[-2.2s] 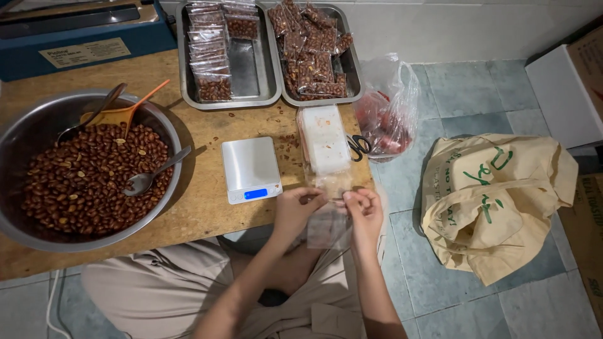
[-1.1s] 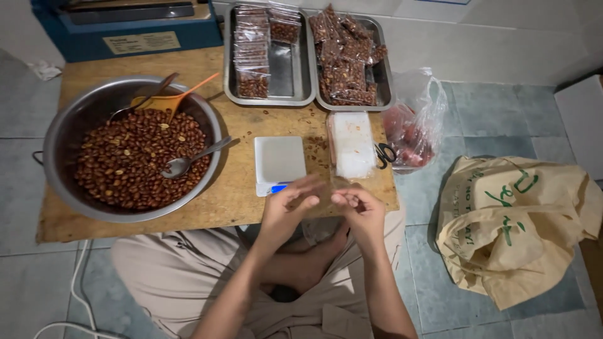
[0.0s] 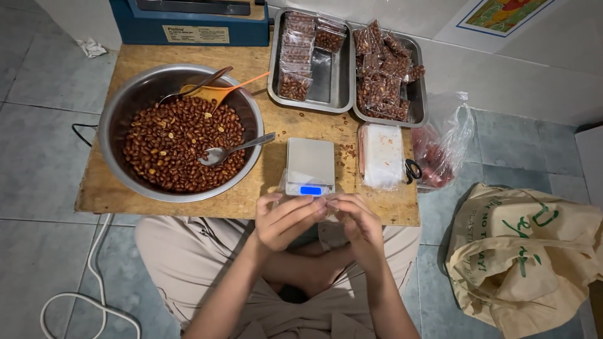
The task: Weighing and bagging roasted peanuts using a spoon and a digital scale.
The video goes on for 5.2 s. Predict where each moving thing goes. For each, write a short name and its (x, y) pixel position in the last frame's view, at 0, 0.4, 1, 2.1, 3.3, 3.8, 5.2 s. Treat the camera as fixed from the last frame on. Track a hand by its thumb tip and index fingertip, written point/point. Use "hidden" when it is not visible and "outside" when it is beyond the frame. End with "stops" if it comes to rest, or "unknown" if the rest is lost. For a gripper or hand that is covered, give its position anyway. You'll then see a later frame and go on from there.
small clear plastic bag: (303, 193) (303, 196) (309, 199) (289, 178) (309, 192) (288, 195) (217, 215)
left hand: (317, 210)/(322, 214) (324, 227)/(323, 211) (300, 189)/(309, 210) (272, 168)/(288, 167) (301, 198)/(302, 195) (305, 207)/(310, 207) (221, 221)/(216, 216)
right hand: (346, 223)/(327, 207) (337, 210)/(329, 211) (313, 219)/(312, 205) (364, 181)/(363, 178) (324, 204)/(331, 190) (319, 221)/(312, 204) (271, 181)/(274, 171)

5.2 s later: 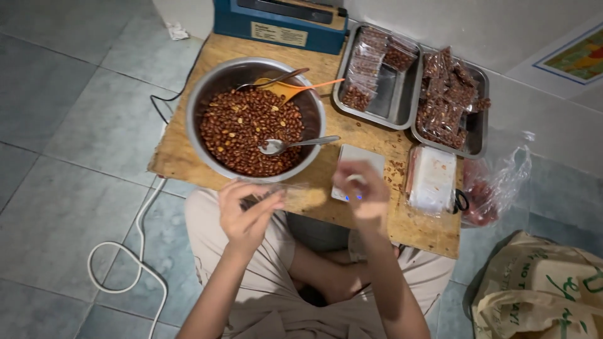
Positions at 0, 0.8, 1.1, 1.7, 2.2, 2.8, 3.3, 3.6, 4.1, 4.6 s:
small clear plastic bag: (281, 196) (249, 194) (286, 203) (365, 178) (382, 170) (371, 165) (367, 168) (364, 167) hidden hidden
silver metal spoon: (293, 144) (289, 134) (297, 136) (432, 173) (427, 184) (408, 175) (433, 187) (431, 172) (303, 138) (289, 141)
left hand: (283, 202)/(280, 196) (249, 198)/(242, 191) (282, 209)/(282, 204) (367, 177)/(369, 177) (377, 169)/(379, 164) (371, 166)/(374, 164) (369, 171)/(369, 170) (366, 166)/(366, 162) (341, 151)/(340, 144) (343, 153)/(340, 152)
right hand: (332, 176)/(335, 168) (325, 122)/(312, 125) (343, 128)/(329, 130) (507, 178)/(485, 175) (493, 188)/(472, 186) (443, 186)/(430, 180) (489, 196)/(470, 191) (498, 188)/(479, 181) (337, 127)/(326, 127) (336, 129)/(322, 128)

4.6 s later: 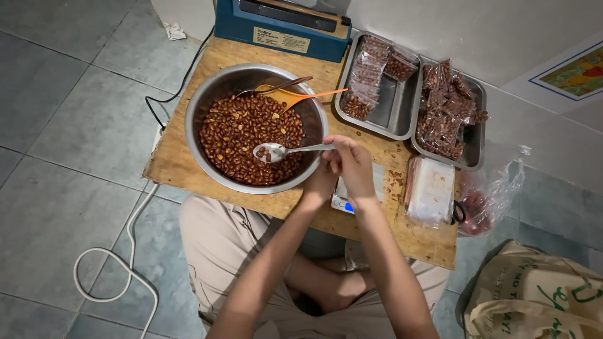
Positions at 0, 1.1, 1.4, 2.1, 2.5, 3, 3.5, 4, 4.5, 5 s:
small clear plastic bag: hidden hidden hidden (356, 182) (365, 180) (367, 177) (364, 179) (362, 179) (374, 182) (374, 182)
silver metal spoon: (291, 151) (294, 150) (306, 145) (395, 162) (437, 197) (411, 179) (419, 185) (425, 169) (301, 153) (291, 157)
left hand: (343, 162)/(340, 160) (345, 163)/(341, 166) (348, 157)/(342, 147) (347, 160)/(345, 156) (350, 161)/(353, 157) (346, 158)/(351, 156) (345, 158)/(349, 156) (343, 158)/(346, 153) (331, 155)/(332, 157) (317, 155)/(323, 157)
right hand: (340, 141)/(325, 139) (340, 136)/(325, 136) (354, 137)/(340, 137) (455, 162)/(438, 158) (499, 200)/(479, 198) (460, 171)/(441, 173) (468, 178)/(449, 178) (493, 173)/(474, 170) (337, 140)/(324, 144) (334, 141)/(320, 145)

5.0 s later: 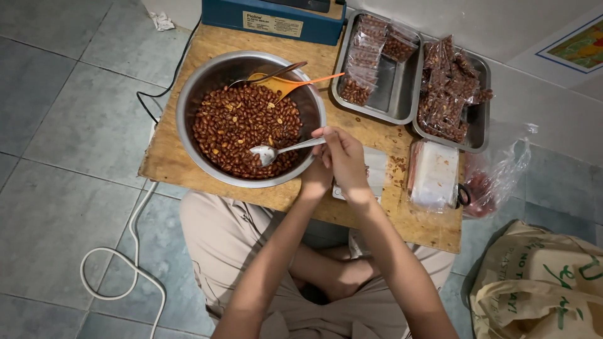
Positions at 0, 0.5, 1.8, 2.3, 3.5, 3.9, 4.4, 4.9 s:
small clear plastic bag: (373, 170) (360, 170) stops
silver metal spoon: (285, 149) (363, 145) (415, 173) (415, 173) (421, 148) (407, 135) (421, 178) (408, 177)
left hand: (313, 145)/(319, 147) (341, 141)/(339, 144) (343, 144)/(347, 138) stops
right hand: (329, 130)/(314, 135) (425, 139)/(408, 137) (475, 171)/(458, 171) (475, 172)/(459, 172) (495, 151)/(474, 149) (480, 148)/(459, 141) (485, 175)/(465, 176) (466, 168)/(450, 172)

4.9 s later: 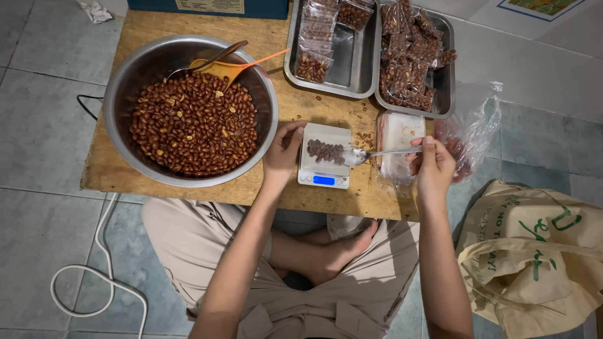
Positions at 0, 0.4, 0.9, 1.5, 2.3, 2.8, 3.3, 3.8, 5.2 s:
small clear plastic bag: (327, 151) (327, 150) (327, 151) (327, 152) (337, 153) (328, 152) (343, 137) (334, 151) (329, 154)
silver metal spoon: (377, 153) (383, 155) (394, 155) (403, 143) (243, 128) stops
left hand: (302, 129)/(306, 124) (303, 128)/(306, 123) (303, 129)/(307, 124) (302, 129)/(306, 124) (284, 133)/(288, 123) (303, 125)/(306, 118) (302, 132)/(306, 126) (335, 168)/(332, 144) (337, 167)/(333, 138)
right hand: (431, 138)/(416, 144) (440, 141)/(424, 145) (454, 144)/(438, 146) (468, 133)/(450, 135) (276, 125)/(270, 118) (360, 143)/(365, 151) (358, 124)/(355, 128) (352, 133)/(350, 128) (343, 150)/(341, 146)

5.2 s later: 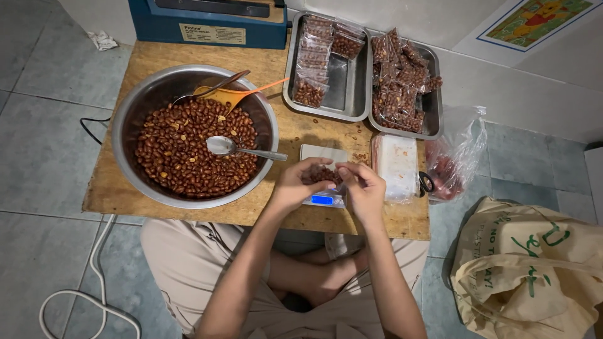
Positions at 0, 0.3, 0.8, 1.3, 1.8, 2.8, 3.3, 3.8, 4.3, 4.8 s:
small clear plastic bag: (326, 176) (330, 179) (330, 176) (337, 168) (335, 167) (333, 169) (342, 169) (336, 176) (330, 168) (333, 118)
left hand: (334, 188)/(329, 160) (331, 175)/(329, 162) (329, 174)/(329, 169) (329, 179)/(323, 171) (329, 178)/(316, 147) (329, 180)/(328, 162) (334, 187)/(333, 149) (332, 182)/(331, 152) (322, 169)/(318, 155) (311, 152)/(301, 137)
right hand: (340, 171)/(338, 168) (340, 173)/(338, 169) (343, 179)/(343, 172) (345, 181)/(347, 180) (343, 176)/(342, 174) (338, 176)/(341, 176) (362, 172)/(354, 179) (356, 171)/(351, 186) (337, 173)/(343, 165) (343, 127)/(343, 126)

